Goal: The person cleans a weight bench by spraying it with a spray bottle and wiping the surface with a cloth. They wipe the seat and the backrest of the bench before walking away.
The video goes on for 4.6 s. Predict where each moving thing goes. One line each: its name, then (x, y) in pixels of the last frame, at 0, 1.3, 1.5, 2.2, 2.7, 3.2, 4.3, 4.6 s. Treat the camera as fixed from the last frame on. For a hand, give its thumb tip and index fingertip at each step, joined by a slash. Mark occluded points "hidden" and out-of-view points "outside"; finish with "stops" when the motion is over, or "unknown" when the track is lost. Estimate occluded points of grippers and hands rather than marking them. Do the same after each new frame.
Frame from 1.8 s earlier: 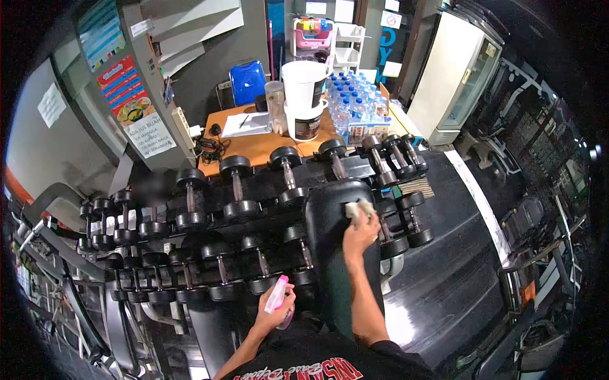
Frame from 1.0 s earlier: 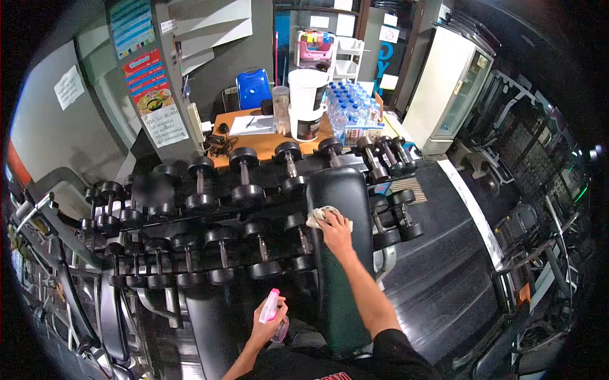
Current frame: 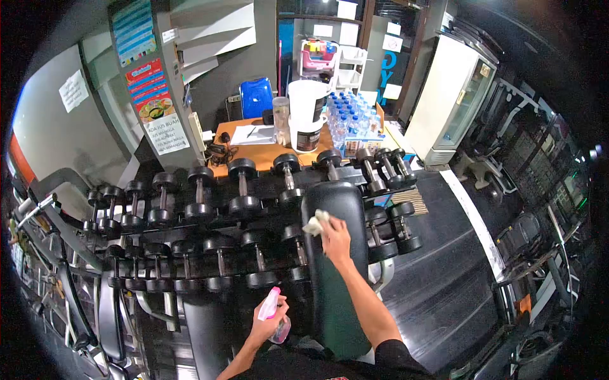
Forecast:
pink and white spray bottle: (274, 312) (280, 301) (285, 295) (284, 299) (258, 304) (255, 308) (291, 354) outside
beige cleaning cloth: (317, 223) (326, 183) (317, 188) (367, 242) (340, 196) (321, 263) outside outside
left hand: (286, 307)/(285, 298) (291, 296)/(289, 288) (297, 291)/(295, 284) (295, 295)/(294, 286) (268, 300)/(268, 291) (267, 306)/(268, 299) (303, 353)/(303, 348) outside/(317, 379)
right hand: (325, 231)/(321, 220) (324, 188)/(322, 186) (315, 192)/(314, 188) (371, 235)/(370, 236) (345, 207)/(346, 198) (318, 268)/(312, 258) outside outside

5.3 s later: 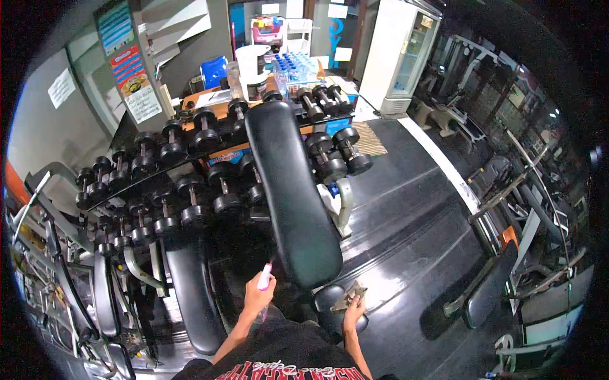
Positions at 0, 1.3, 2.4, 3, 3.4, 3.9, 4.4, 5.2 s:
pink and white spray bottle: (264, 285) (265, 282) (228, 211) (233, 202) (234, 202) (234, 203) (235, 197) (243, 192)
beige cleaning cloth: (349, 296) (339, 302) (283, 115) (278, 172) (258, 109) (274, 176) (278, 100) (298, 143)
left hand: (274, 280)/(272, 279) (277, 280)/(276, 276) (239, 208)/(241, 204) (243, 198)/(243, 195) (243, 197)/(243, 194) (244, 198)/(244, 196) (246, 192)/(246, 190) (254, 188)/(254, 185)
right hand: (359, 295)/(354, 293) (355, 298)/(351, 295) (278, 123)/(282, 114) (280, 181)/(273, 174) (261, 116)/(258, 109) (273, 186)/(265, 179) (280, 108)/(279, 101) (305, 141)/(305, 137)

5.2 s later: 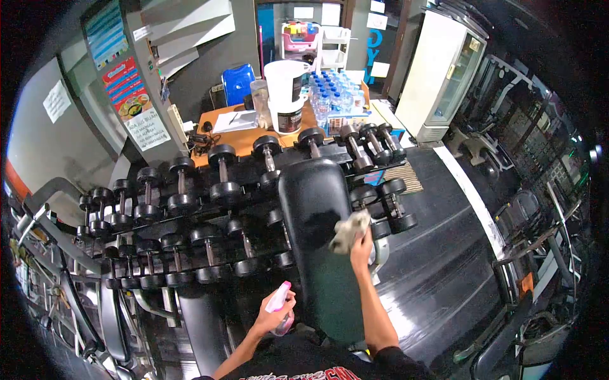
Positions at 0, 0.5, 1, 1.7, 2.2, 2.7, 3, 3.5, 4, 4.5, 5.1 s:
pink and white spray bottle: (280, 305) (272, 304) (288, 306) (273, 310) (273, 306) (261, 310) (264, 315) (258, 323) (256, 326) (256, 341) outside
beige cleaning cloth: (350, 231) (333, 182) (362, 251) (355, 212) (360, 238) (309, 231) (320, 280) (297, 211) (317, 293) (329, 316) outside
left hand: (294, 302)/(293, 296) (286, 300)/(285, 293) (302, 304)/(302, 297) (285, 304)/(283, 298) (286, 302)/(285, 295) (274, 305)/(272, 298) (277, 310)/(276, 302) (270, 318)/(269, 311) (269, 320)/(266, 313) (268, 339)/(268, 332) outside
right hand: (360, 231)/(360, 223) (336, 194)/(339, 179) (364, 253)/(363, 251) (355, 212)/(356, 207) (360, 243)/(363, 236) (306, 243)/(296, 232) (316, 289)/(310, 281) (298, 223)/(296, 214) (315, 305)/(309, 298) (335, 320)/(335, 311) outside

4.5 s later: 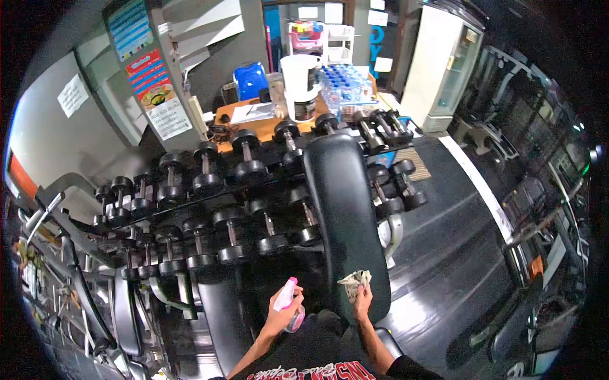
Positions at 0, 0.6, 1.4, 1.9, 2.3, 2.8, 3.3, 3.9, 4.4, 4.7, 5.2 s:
pink and white spray bottle: (289, 301) (286, 373) outside outside (362, 354) (364, 336) (370, 326) (371, 330) (366, 337) (359, 345) (362, 345)
beige cleaning cloth: (354, 283) (358, 368) (385, 375) (422, 353) (411, 345) (404, 324) (394, 249) (361, 257) (334, 165) (347, 229) (376, 248)
left hand: (301, 298)/(301, 291) (299, 369)/(298, 363) outside/(325, 378) outside (374, 350)/(372, 344) (376, 334)/(374, 328) (380, 326)/(375, 322) (381, 323)/(375, 321) (377, 331)/(371, 328) (371, 338)/(364, 335) (373, 337)/(366, 333)
right hand: (360, 286)/(360, 278) (376, 364)/(373, 355) (404, 370)/(391, 365) (437, 350)/(424, 346) (427, 339)/(414, 335) (420, 316)/(406, 312) (397, 245)/(391, 239) (366, 264)/(356, 257) (342, 170)/(334, 158) (355, 237)/(344, 228) (388, 241)/(384, 236)

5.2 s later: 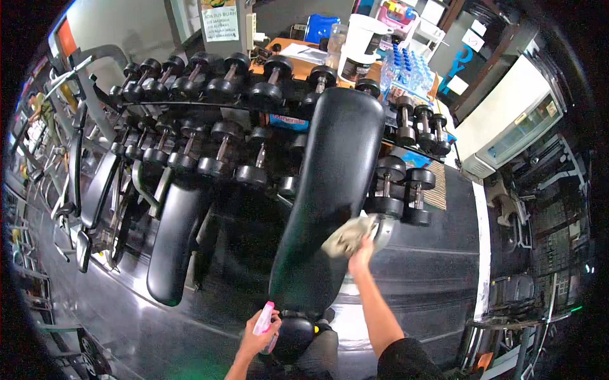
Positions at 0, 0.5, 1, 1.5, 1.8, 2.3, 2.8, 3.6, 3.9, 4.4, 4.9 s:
pink and white spray bottle: (265, 323) (267, 318) (274, 319) (268, 317) (263, 314) (254, 321) (243, 319) (240, 314) (248, 317) stops
beige cleaning cloth: (348, 236) (356, 199) (364, 244) (328, 176) (310, 246) (315, 156) (283, 248) (302, 257) (314, 241) (339, 187) (320, 247)
left hand: (280, 323)/(277, 314) (282, 318)/(278, 308) (287, 318)/(285, 311) (283, 318)/(280, 310) (277, 314)/(275, 306) (265, 319)/(263, 312) (256, 318)/(252, 310) (253, 313)/(250, 304) (260, 314)/(257, 307) stops
right hand: (364, 236)/(364, 229) (354, 216)/(355, 196) (366, 250)/(370, 243) (327, 189)/(324, 170) (309, 257)/(304, 241) (317, 167)/(312, 149) (285, 250)/(280, 242) (304, 267)/(298, 255) (326, 237)/(320, 232) (322, 193)/(338, 175) (316, 260)/(316, 246)

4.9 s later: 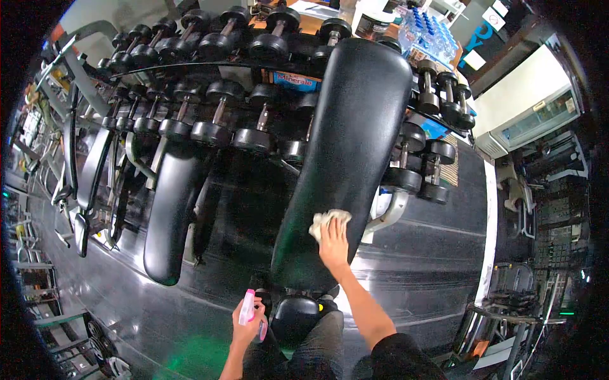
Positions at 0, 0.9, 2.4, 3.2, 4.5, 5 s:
pink and white spray bottle: (250, 311) hidden (276, 328) (264, 329) (261, 320) (265, 329)
beige cleaning cloth: (329, 223) (360, 201) (373, 243) (335, 265) (310, 160) (276, 258)
right hand: (324, 239)/(325, 223) (344, 218)/(361, 196) (379, 236)/(381, 233) (336, 273)/(339, 257) (309, 184)/(305, 163) (278, 270)/(272, 263)

